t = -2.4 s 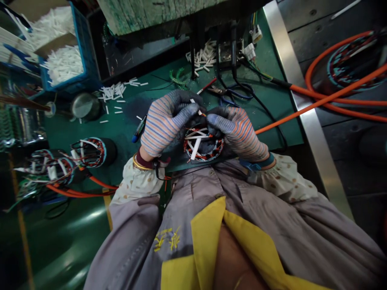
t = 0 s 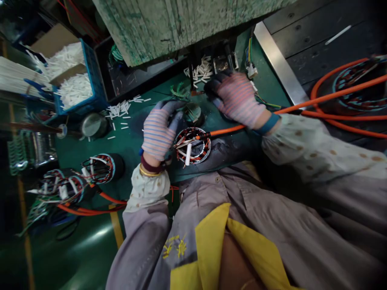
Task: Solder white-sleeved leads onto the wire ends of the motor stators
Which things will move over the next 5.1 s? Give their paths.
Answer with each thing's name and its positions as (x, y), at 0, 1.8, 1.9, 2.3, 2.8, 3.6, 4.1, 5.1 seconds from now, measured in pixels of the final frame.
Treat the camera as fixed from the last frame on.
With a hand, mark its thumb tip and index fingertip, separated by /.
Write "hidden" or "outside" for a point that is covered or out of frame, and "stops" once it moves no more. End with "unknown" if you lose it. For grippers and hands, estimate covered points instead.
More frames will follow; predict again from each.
black corded soldering iron: (230, 60) hidden (223, 112) (213, 133) (219, 138) (227, 144) (214, 126) (225, 138)
left hand: (184, 111)/(184, 106) (198, 132)/(197, 131) (199, 131)/(196, 132) (197, 121)/(193, 125) (197, 123)/(191, 124) (193, 126)/(188, 125) (196, 121)/(190, 124) (191, 124)/(187, 125)

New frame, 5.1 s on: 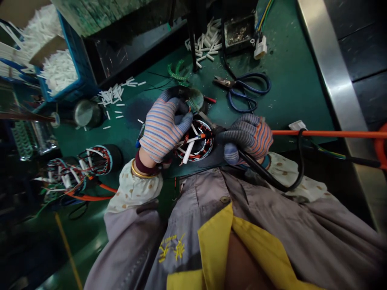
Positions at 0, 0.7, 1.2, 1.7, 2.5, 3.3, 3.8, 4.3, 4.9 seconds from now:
black corded soldering iron: (231, 143) (212, 118) (228, 140) (230, 140) (222, 125) (232, 133) (214, 115) (229, 136) (232, 135)
left hand: (191, 116)/(185, 117) (190, 112)/(185, 115) (189, 111)/(184, 113) (191, 111)/(185, 111) (191, 106)/(185, 108) (191, 107)/(183, 108) (187, 104)/(185, 106) (185, 106)/(182, 109) (188, 104)/(183, 107)
right hand: (220, 151)/(215, 142) (199, 116)/(193, 104) (222, 143)/(213, 138) (220, 142)/(213, 136) (208, 123)/(202, 116) (223, 137)/(214, 128) (202, 113)/(200, 102) (215, 136)/(208, 132) (218, 139)/(211, 131)

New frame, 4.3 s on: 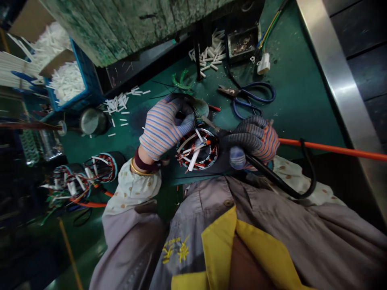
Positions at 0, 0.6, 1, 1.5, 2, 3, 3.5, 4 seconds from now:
black corded soldering iron: (236, 146) (238, 145) (236, 143) (237, 144) (241, 113) (250, 46) stops
blue-handled scissors: (249, 97) (249, 97) (249, 97) (249, 97) (249, 97) (230, 131) (239, 104) (239, 104)
blue marker pen: (145, 144) (145, 144) (145, 144) (145, 144) (145, 144) (145, 144) (150, 130) (155, 147)
left hand: (190, 115)/(187, 118) (193, 113)/(188, 117) (189, 116)/(187, 119) (190, 114)/(188, 112) (188, 111)/(186, 111) (192, 125)/(190, 125) (156, 130)/(153, 122) (158, 148)/(158, 138)

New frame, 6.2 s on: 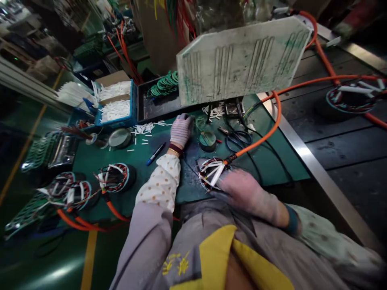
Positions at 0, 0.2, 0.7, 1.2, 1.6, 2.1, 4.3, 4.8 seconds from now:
motor stator with orange cable: hidden hidden hidden hidden hidden hidden (296, 34) (284, 12)
left hand: (190, 122)/(193, 118) (188, 128)/(195, 124) (197, 139)/(207, 130) (226, 165)/(213, 173) (220, 153)/(215, 153) (205, 142)/(207, 142) (214, 160)/(217, 153) (203, 170)/(212, 163)

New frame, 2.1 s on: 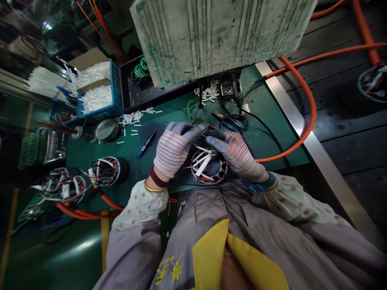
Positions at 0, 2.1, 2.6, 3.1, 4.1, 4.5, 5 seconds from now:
black corded soldering iron: (235, 89) (235, 89) (235, 89) (235, 89) (235, 89) (235, 89) (246, 104)
left hand: (193, 132)/(197, 131) (206, 150)/(209, 143) (195, 161)/(205, 153) (196, 154)/(204, 146) (205, 146)/(204, 138) (192, 125)/(194, 122) (196, 137)/(199, 132)
right hand: (204, 139)/(202, 142) (288, 79)/(286, 67) unknown

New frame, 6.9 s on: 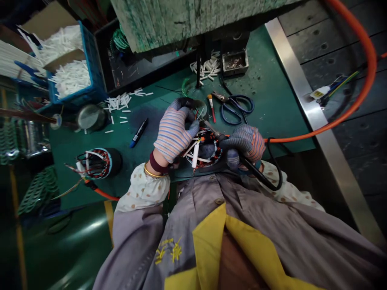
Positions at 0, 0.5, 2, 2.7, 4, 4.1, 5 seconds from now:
black corded soldering iron: hidden hidden (235, 145) (232, 153) (220, 130) (233, 141) (233, 146)
left hand: (199, 123)/(191, 124) (201, 122)/(192, 122) (196, 119)/(192, 120) (195, 120)/(191, 120) (193, 115)/(192, 116) (193, 116)/(192, 117) (195, 119)/(193, 120)

